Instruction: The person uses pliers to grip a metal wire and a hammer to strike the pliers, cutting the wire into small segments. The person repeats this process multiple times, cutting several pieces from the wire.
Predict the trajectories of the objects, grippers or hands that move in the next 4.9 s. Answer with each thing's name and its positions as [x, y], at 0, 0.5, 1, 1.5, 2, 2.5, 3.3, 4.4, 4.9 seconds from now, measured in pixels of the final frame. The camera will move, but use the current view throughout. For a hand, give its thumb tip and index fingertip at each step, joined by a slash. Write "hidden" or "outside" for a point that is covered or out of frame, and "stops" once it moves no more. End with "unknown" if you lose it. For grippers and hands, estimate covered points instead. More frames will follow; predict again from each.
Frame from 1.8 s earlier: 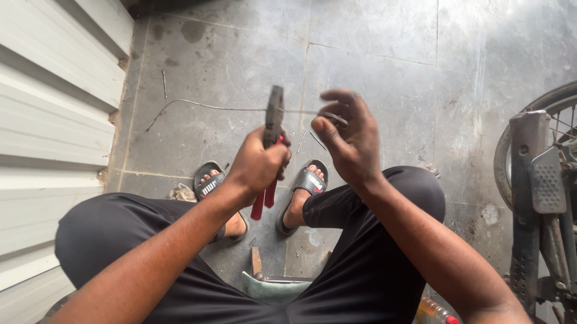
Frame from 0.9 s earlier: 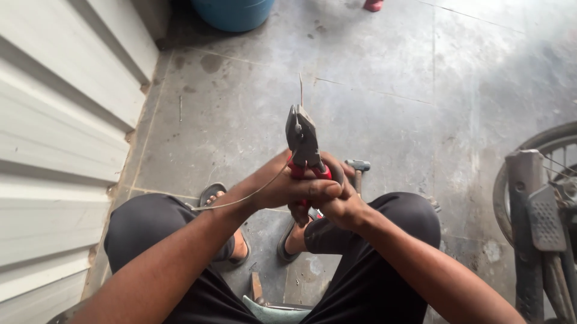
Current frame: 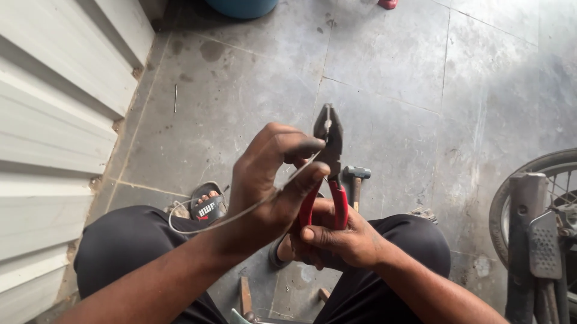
red-handled pliers: [328, 176] [326, 174] [331, 166] [309, 180] [325, 197] [297, 162] [258, 193] stops
long metal wire: [248, 211] [234, 215] [247, 205] [230, 240] [238, 258] [221, 140] [263, 174] [266, 178] [268, 179]
hammer with wooden handle: [356, 183] [356, 183] [356, 183] [356, 183] [356, 183] [356, 183] [376, 206] [296, 177] [292, 177]
left hand: [325, 173]/[314, 142] [318, 168]/[312, 153] [318, 175]/[311, 154] [342, 216]/[346, 216] [347, 229]/[342, 236] [318, 190]/[305, 176] [254, 205]/[252, 190] [257, 201]/[247, 200] [259, 201]/[246, 200]
right hand: [307, 231]/[292, 228] [307, 243]/[284, 221] [330, 236]/[304, 223] [376, 218]/[296, 238] [312, 251]/[302, 263] [278, 215]/[285, 206] [365, 218]/[375, 212] [294, 192]/[300, 189] [291, 190]/[298, 188]

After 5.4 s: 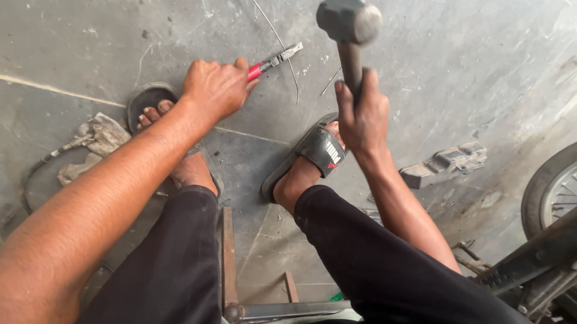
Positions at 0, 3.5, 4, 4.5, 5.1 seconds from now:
red-handled pliers: [263, 67] [273, 78] stops
hammer with wooden handle: [351, 54] [449, 76] stops
short wire piece: [331, 81] [331, 81] [345, 54] hidden hidden
short wire pieces: hidden [393, 88] [357, 83] [317, 79] [257, 60]
right hand: [337, 83]/[351, 79] [401, 77]/[395, 67] [349, 60]/[372, 31] [317, 67]/[309, 68] [305, 80]/[292, 43]

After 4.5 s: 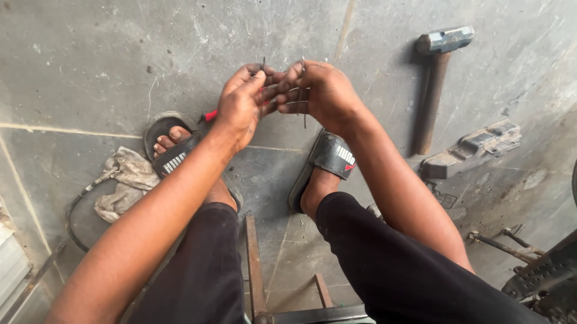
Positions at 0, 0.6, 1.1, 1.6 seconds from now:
red-handled pliers: [212, 115] [212, 115] [292, 71] [223, 83]
short wire pieces: [305, 90] [245, 79] [184, 79] hidden
left hand: [258, 73]/[269, 71] [245, 68]/[262, 78] [184, 61]/[187, 48] [237, 73]/[241, 78]
right hand: [302, 80]/[294, 82] [292, 94]/[274, 59] [298, 93]/[305, 80] [350, 71]/[369, 62]

